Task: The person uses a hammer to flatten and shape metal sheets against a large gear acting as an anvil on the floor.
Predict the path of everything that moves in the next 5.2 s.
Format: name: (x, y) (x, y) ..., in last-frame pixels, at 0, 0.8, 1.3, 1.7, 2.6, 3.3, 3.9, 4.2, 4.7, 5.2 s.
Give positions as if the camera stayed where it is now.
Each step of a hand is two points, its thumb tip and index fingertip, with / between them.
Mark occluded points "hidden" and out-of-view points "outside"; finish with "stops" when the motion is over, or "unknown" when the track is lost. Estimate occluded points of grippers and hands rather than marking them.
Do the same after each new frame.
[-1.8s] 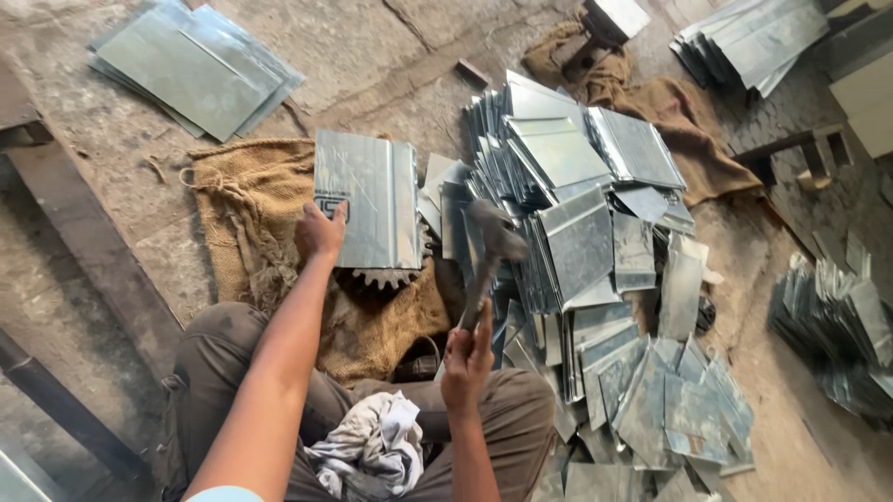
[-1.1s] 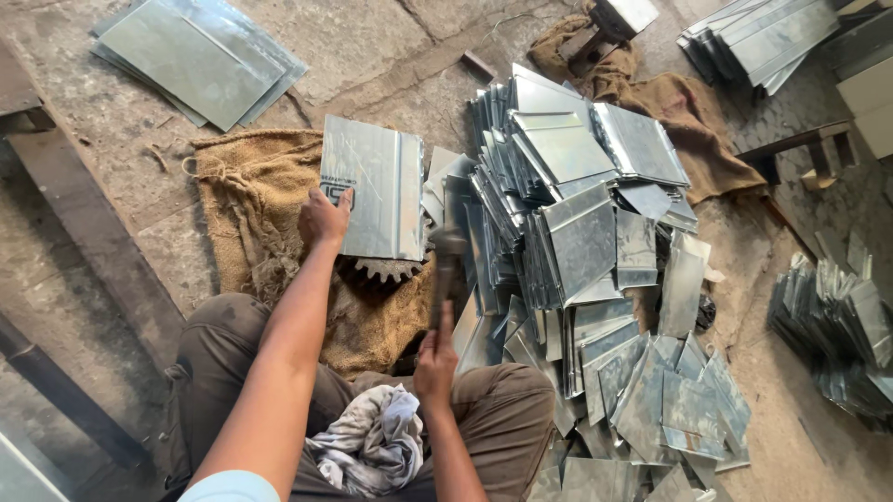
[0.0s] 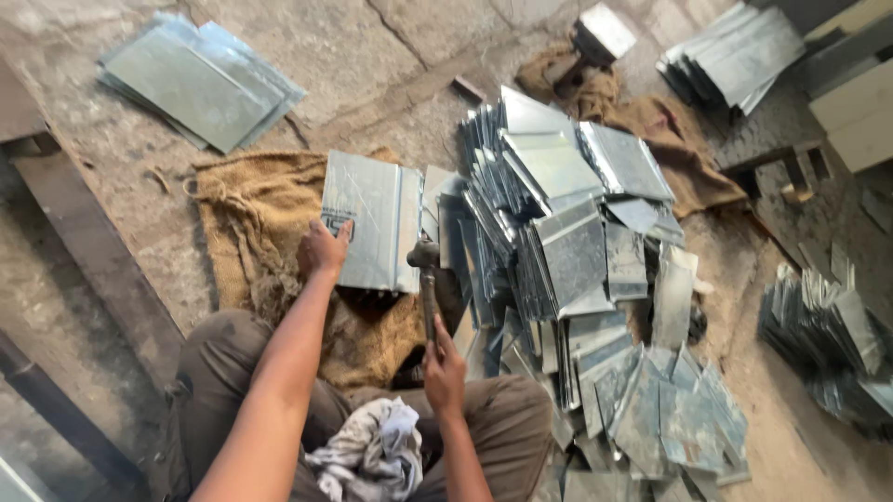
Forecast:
ball-peen hammer: (428, 293) (498, 276) (518, 278) (470, 275) (446, 304) (491, 293) (575, 311) (475, 293) (452, 288) (624, 351)
metal sheet with black logo: (371, 223) (374, 223) (376, 226) (371, 212) (371, 225) (363, 258) (366, 250) (368, 256) (368, 246) (370, 246)
left hand: (350, 223)/(323, 231) (349, 225)/(320, 230) (352, 226)/(326, 235) (351, 220)/(321, 225) (350, 224)/(322, 234) (346, 260)/(303, 269) (350, 272)/(314, 280) (351, 270)/(313, 275) (349, 267)/(315, 276) (353, 263)/(315, 265)
right hand: (430, 340)/(439, 312) (458, 330)/(472, 310) (476, 333)/(486, 320) (459, 335)/(472, 307) (438, 352)/(450, 327) (474, 349)/(490, 323) (504, 325)/(499, 317) (471, 333)/(464, 330) (448, 324)/(453, 308) (518, 346)/(516, 321)

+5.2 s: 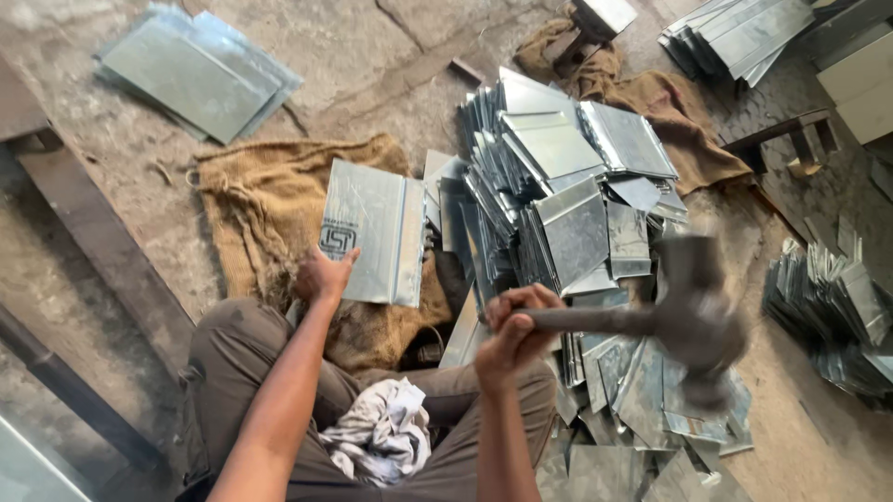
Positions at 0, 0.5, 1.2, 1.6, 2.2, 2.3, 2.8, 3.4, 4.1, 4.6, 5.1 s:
ball-peen hammer: (621, 322) (546, 264) (518, 271) (444, 279) (461, 271) (472, 268) (501, 272) (706, 368) (591, 294) (565, 248) (479, 259)
metal sheet with black logo: (373, 233) (372, 232) (373, 226) (370, 219) (370, 224) (373, 228) (373, 242) (376, 250) (374, 250) (373, 256) (369, 257)
left hand: (357, 250)/(319, 253) (355, 248)/(325, 258) (358, 240)/(329, 252) (355, 239)/(326, 251) (355, 243)/(324, 251) (357, 247)/(326, 256) (355, 260)/(324, 268) (355, 271)/(324, 276) (355, 271)/(323, 277) (354, 278)/(319, 281) (351, 274)/(316, 280)
right hand: (519, 320)/(516, 298) (510, 317)/(500, 314) (482, 318)/(472, 323) (445, 317)/(437, 322) (454, 318)/(444, 326) (455, 317)/(446, 323) (470, 318)/(467, 316) (598, 340)/(576, 312) (527, 298)/(511, 296) (522, 304)/(502, 304) (468, 296)/(460, 310)

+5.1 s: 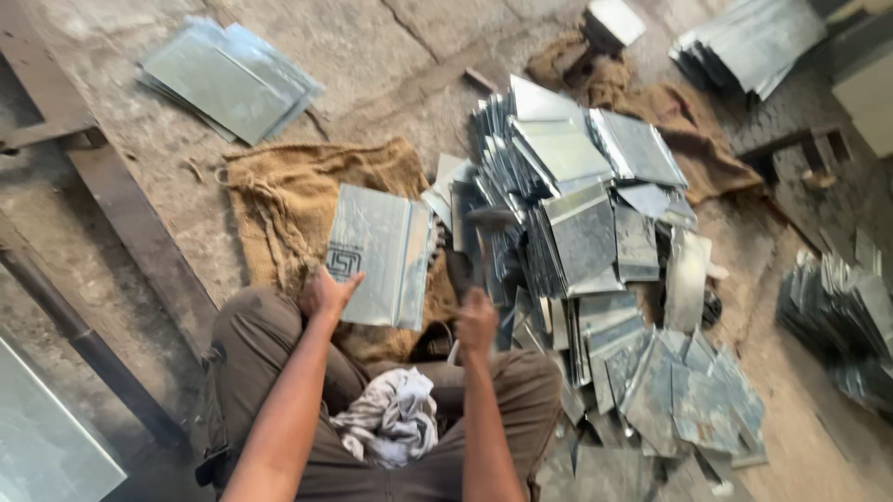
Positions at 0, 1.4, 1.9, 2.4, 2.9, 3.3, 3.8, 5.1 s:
ball-peen hammer: (481, 258) (512, 246) (455, 263) (482, 248) (589, 243) (470, 242) (455, 261) (469, 261)
right hand: (471, 293)/(464, 307) (493, 286)/(483, 290) (453, 292)/(453, 301) (472, 281)/(461, 288) (528, 264)/(513, 256) (469, 283)/(458, 295) (452, 284)/(448, 290) (462, 297)/(454, 307)

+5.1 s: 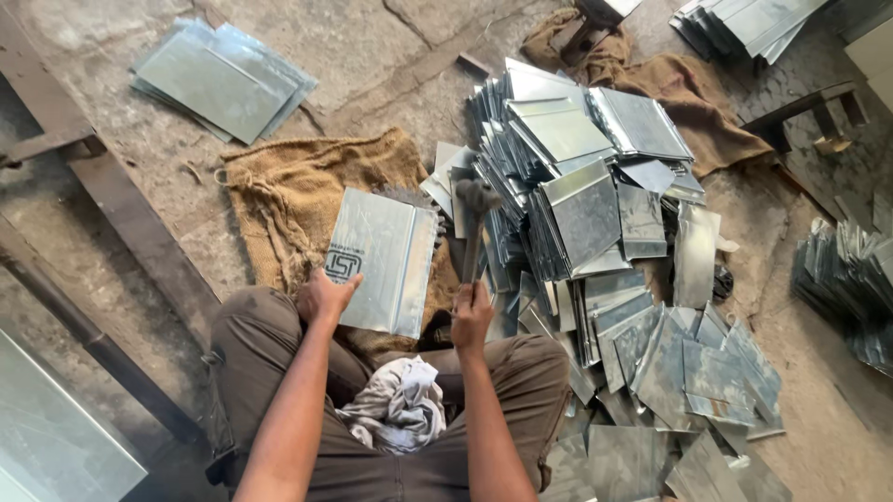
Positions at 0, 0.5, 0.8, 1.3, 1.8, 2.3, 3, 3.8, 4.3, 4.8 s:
ball-peen hammer: (470, 248) (463, 247) (469, 254) (448, 274) (454, 268) (486, 260) (467, 252) (665, 262) (604, 211) (451, 259)
metal sheet with black logo: (381, 262) (381, 262) (378, 255) (382, 251) (380, 242) (387, 234) (415, 193) (406, 179) stops
left hand: (359, 276)/(330, 281) (360, 280)/(329, 284) (362, 274)/(333, 283) (367, 267)/(337, 276) (365, 259)/(337, 271) (374, 259)/(342, 260) (407, 206)/(385, 184) (403, 194)/(383, 174) (408, 200)/(392, 177) (402, 196)/(386, 174)
right hand: (465, 285)/(458, 295) (455, 287)/(453, 295) (466, 291)/(457, 303) (448, 304)/(452, 318) (457, 301)/(450, 313) (479, 292)/(472, 304) (461, 293)/(456, 305) (610, 263)/(614, 227) (552, 267)/(535, 264) (456, 295)/(448, 310)

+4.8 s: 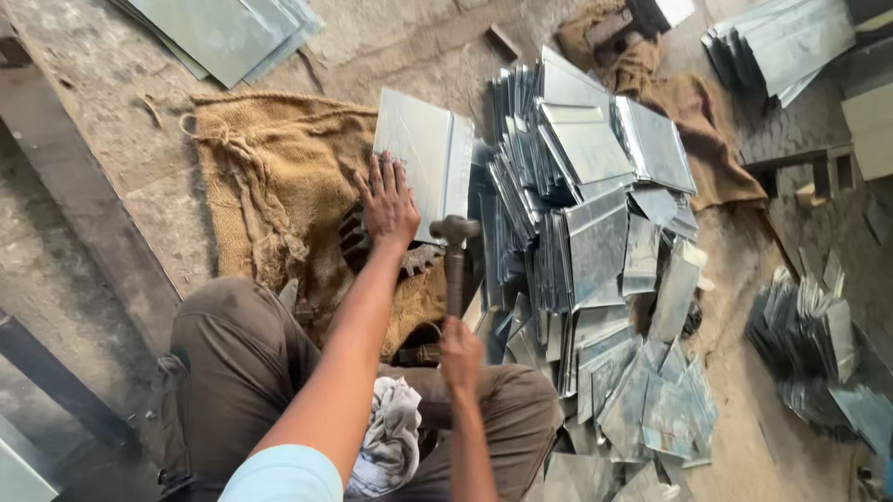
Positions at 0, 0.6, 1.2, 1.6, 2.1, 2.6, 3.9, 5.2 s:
ball-peen hammer: (455, 276) (454, 284) (499, 275) (832, 446) (719, 343) (488, 266) (675, 272) (494, 267)
left hand: (409, 185)/(396, 154) (408, 178)/(393, 147) (410, 184)/(396, 152) (410, 192)/(395, 159) (404, 191)/(391, 160) (399, 191)/(382, 159) stops
right hand: (453, 320)/(440, 335) (458, 312)/(449, 328) (490, 320)/(472, 334) (776, 448)/(741, 368) (679, 370)/(637, 344) (481, 300)/(473, 308) (609, 328)/(586, 314) (479, 328)/(469, 334)

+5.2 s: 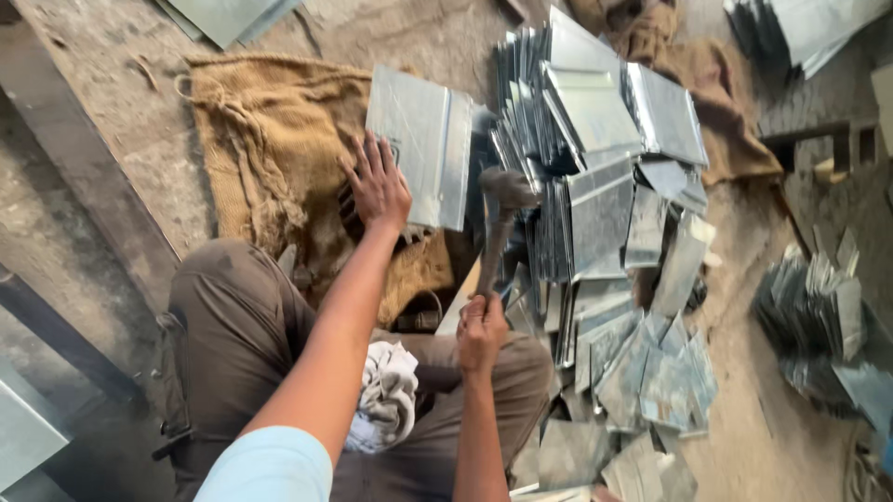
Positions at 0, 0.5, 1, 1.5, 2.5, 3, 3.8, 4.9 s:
ball-peen hammer: (494, 247) (463, 260) (519, 265) (521, 278) (429, 259) (712, 353) (711, 291) (455, 252)
metal sheet with black logo: (416, 149) (418, 147) (400, 205) (379, 265) (391, 260) (390, 269) (395, 270) (390, 264)
left hand: (395, 169)/(380, 136) (396, 167)/(379, 133) (383, 220)/(361, 188) (356, 275)/(316, 249) (369, 274)/(328, 259) (368, 279)/(326, 263) (371, 279)/(333, 263) (367, 271)/(329, 257)
right hand: (477, 307)/(468, 312) (447, 307)/(442, 316) (502, 308)/(487, 315) (499, 318)/(486, 329) (420, 302)/(428, 297) (615, 385)/(586, 354) (600, 342)/(578, 322) (439, 278)/(435, 293)

